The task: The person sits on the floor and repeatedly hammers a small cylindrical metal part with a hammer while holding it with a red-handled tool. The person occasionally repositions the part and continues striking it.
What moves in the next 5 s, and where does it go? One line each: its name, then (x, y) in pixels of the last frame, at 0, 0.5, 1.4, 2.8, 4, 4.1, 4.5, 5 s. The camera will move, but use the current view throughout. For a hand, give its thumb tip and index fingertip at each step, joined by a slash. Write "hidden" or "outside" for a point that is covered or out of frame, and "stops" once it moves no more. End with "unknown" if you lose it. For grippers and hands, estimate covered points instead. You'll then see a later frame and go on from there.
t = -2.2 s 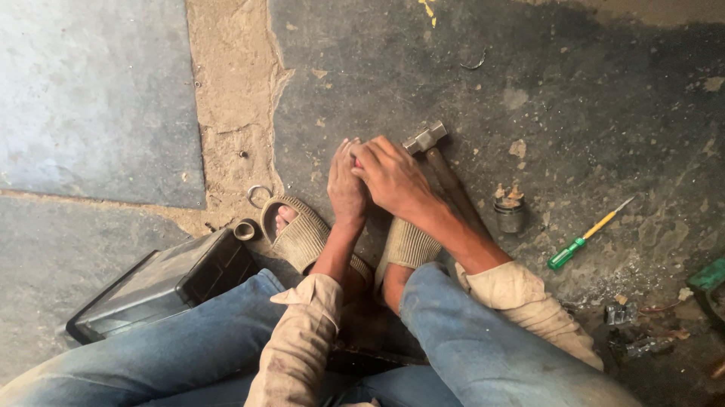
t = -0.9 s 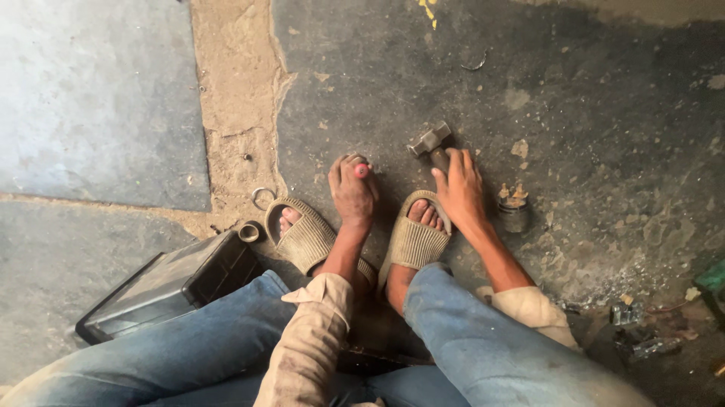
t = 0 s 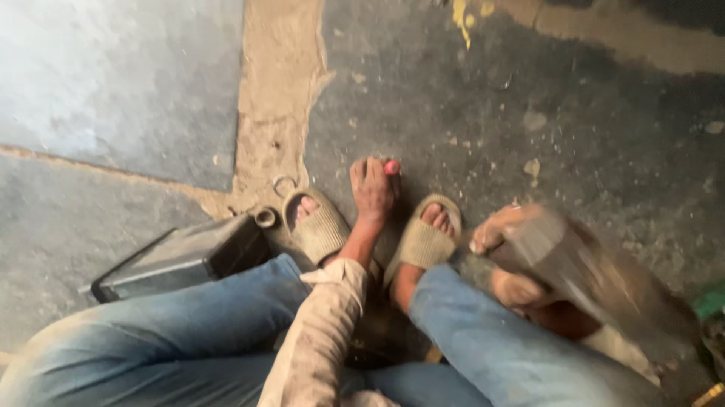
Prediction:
hammer with wooden handle: (572, 271) (524, 252) (465, 164) (466, 173) (451, 187) (460, 213) (476, 196) (543, 269)
red-handled screwdriver: (391, 167) (394, 170) (390, 173) (377, 167) (383, 180) stops
left hand: (396, 166)/(388, 157) (400, 164)/(389, 157) (394, 163)/(388, 156) (377, 169)/(366, 154) (388, 177)/(381, 165) stops
right hand: (466, 231)/(475, 210) (428, 215)/(442, 202) (428, 192)/(452, 160) (378, 174)/(382, 160) (450, 210)/(460, 187) (449, 230)/(454, 201) (466, 226)/(468, 207) (468, 243)/(471, 218)

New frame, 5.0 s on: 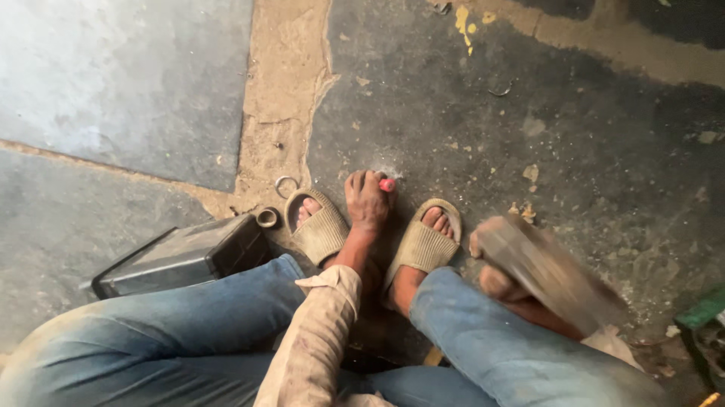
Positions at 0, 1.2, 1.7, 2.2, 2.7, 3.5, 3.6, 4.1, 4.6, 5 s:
hammer with wooden handle: (542, 271) (458, 177) (458, 177) (458, 177) (458, 177) (451, 178) (450, 183) (456, 201) (536, 241) (466, 186)
red-handled screwdriver: (386, 184) (382, 189) (405, 166) (390, 182) (385, 184) (389, 192) stops
left hand: (393, 179)/(385, 171) (388, 178)/(383, 164) (396, 176)/(371, 164) (379, 181)/(370, 165) (383, 182)/(371, 164) (386, 179)/(382, 172) stops
right hand: (467, 246)/(471, 221) (380, 194)/(388, 174) (417, 145)/(416, 138) (389, 185)/(392, 169) (382, 189)/(385, 172) (450, 187)/(453, 182) (448, 204)/(458, 192) (462, 227)/(465, 210) (467, 235)/(474, 216) (456, 193)/(475, 183)

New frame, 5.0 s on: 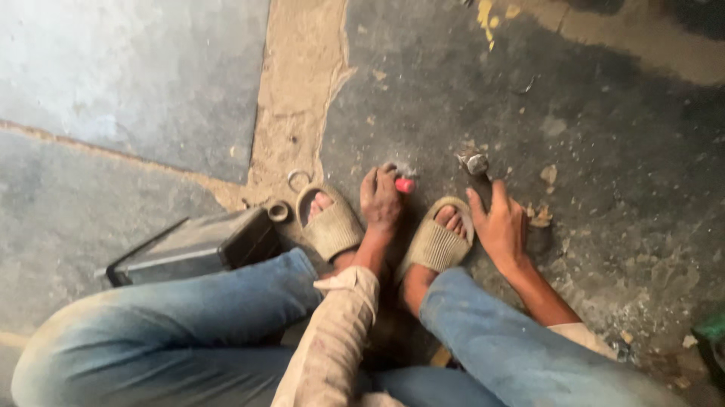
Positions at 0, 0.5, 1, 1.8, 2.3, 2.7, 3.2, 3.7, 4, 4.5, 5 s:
hammer with wooden handle: (481, 184) (478, 171) (478, 171) (478, 171) (478, 171) (478, 171) (468, 171) (460, 180) (437, 197) (447, 179) (463, 179)
red-handled screwdriver: (403, 184) (415, 168) (409, 181) (400, 170) stops
small cylindrical metal part: hidden (402, 184) (386, 188) (383, 176) hidden hidden hidden hidden hidden hidden hidden
left hand: (396, 172)/(395, 167) (400, 173)/(392, 160) (400, 191)/(367, 167) (398, 179)/(369, 148) (393, 174)/(380, 147) (392, 165)/(389, 152) (400, 162)/(393, 151) (403, 162)/(395, 150) (399, 159)/(394, 145) stops
right hand: (469, 191)/(489, 182) (420, 162)/(424, 150) (419, 186)/(424, 169) (402, 173)/(406, 156) (393, 173)/(396, 156) (447, 166)/(475, 145) (458, 197)/(463, 190) (466, 219)/(481, 200) (439, 212)/(458, 203) (440, 199)/(463, 196) (456, 192)/(473, 191)

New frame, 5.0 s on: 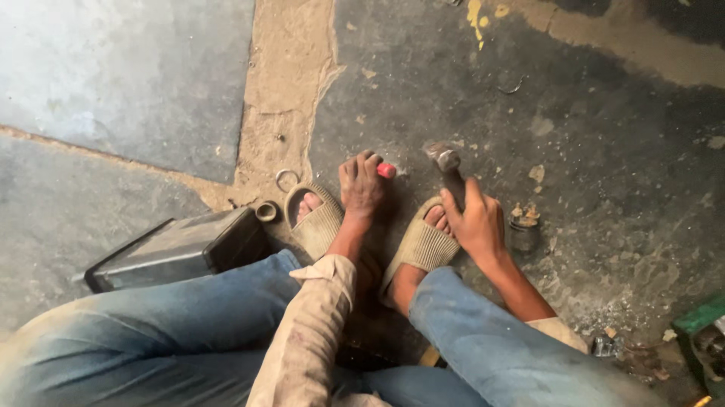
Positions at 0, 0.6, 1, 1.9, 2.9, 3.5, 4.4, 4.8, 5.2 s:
hammer with wooden handle: (452, 179) (462, 163) (462, 163) (462, 163) (453, 161) (460, 178) (492, 206) (458, 173) (459, 167)
red-handled screwdriver: (385, 171) (397, 142) (396, 165) (375, 167) stops
left hand: (386, 163)/(380, 148) (383, 159)/(376, 137) (391, 169)/(363, 146) (375, 163)/(367, 136) (383, 158)/(374, 146) (387, 158)/(375, 146) (385, 157)/(376, 143) (384, 158)/(374, 144) (377, 155)/(369, 141)
right hand: (445, 192)/(462, 191) (395, 117)/(399, 111) (401, 161)/(407, 147) (373, 171)/(379, 154) (447, 180)/(459, 176) (457, 222)/(463, 202) (460, 242)/(460, 217) (454, 194)/(469, 187) (375, 186)/(385, 151)

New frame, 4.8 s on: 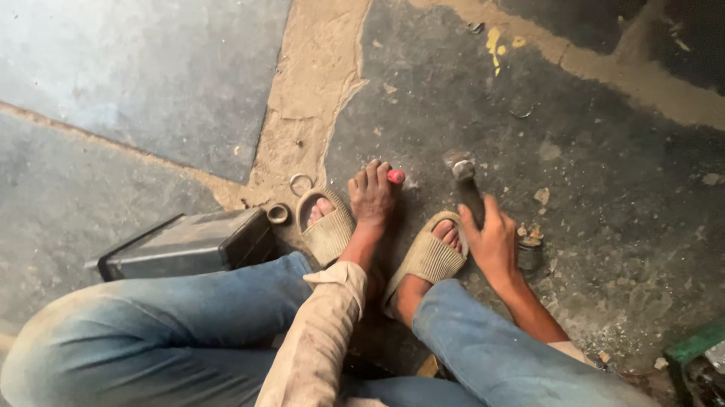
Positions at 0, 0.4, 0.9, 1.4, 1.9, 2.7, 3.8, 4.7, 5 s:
hammer with wooden handle: (468, 190) (471, 184) (471, 184) (471, 184) (471, 184) (471, 178) (454, 187) (454, 199) (470, 199)
red-handled screwdriver: (394, 176) (393, 178) (417, 169) (401, 176) (389, 173) (396, 181) (398, 173) (393, 172) (400, 181)
right hand: (461, 210)/(476, 204) (388, 197)/(400, 164) (424, 157)/(428, 147) (403, 179)/(410, 166) (390, 180)/(393, 167) (470, 182)/(477, 180) (448, 213)/(462, 203) (445, 213)/(465, 204) (411, 208)/(432, 172)

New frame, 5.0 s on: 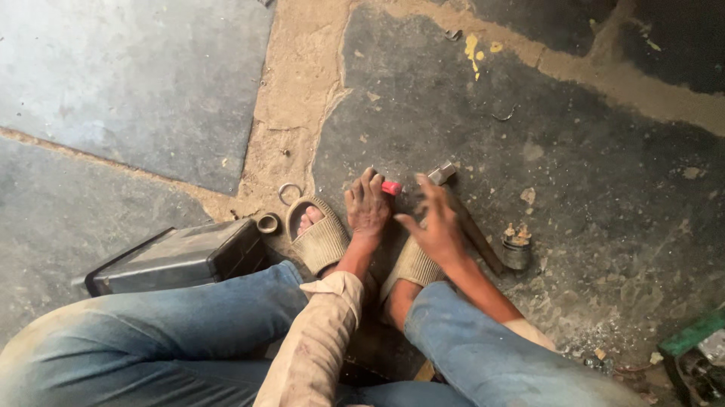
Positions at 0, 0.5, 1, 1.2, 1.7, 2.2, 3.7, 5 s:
red-handled screwdriver: (390, 188) (405, 166) (402, 179) (397, 184) (399, 185) (394, 182) (390, 179) (386, 182)
small cylindrical metal part: hidden (386, 187) (382, 193) (379, 194) (378, 193) (375, 190) (373, 182) hidden
left hand: (387, 178)/(380, 163) (398, 184)/(377, 165) (397, 190)/(369, 168) (397, 192)/(366, 167) (393, 196)/(363, 169) (392, 192)/(365, 162) (386, 190)/(366, 160) (381, 184)/(378, 168)
right hand: (401, 213)/(420, 177) (408, 147)/(409, 145) (406, 173)/(411, 163) (400, 185)/(408, 170) (403, 190)/(411, 174) (397, 188)/(405, 170) (392, 186)/(397, 168) (432, 229)/(435, 212)

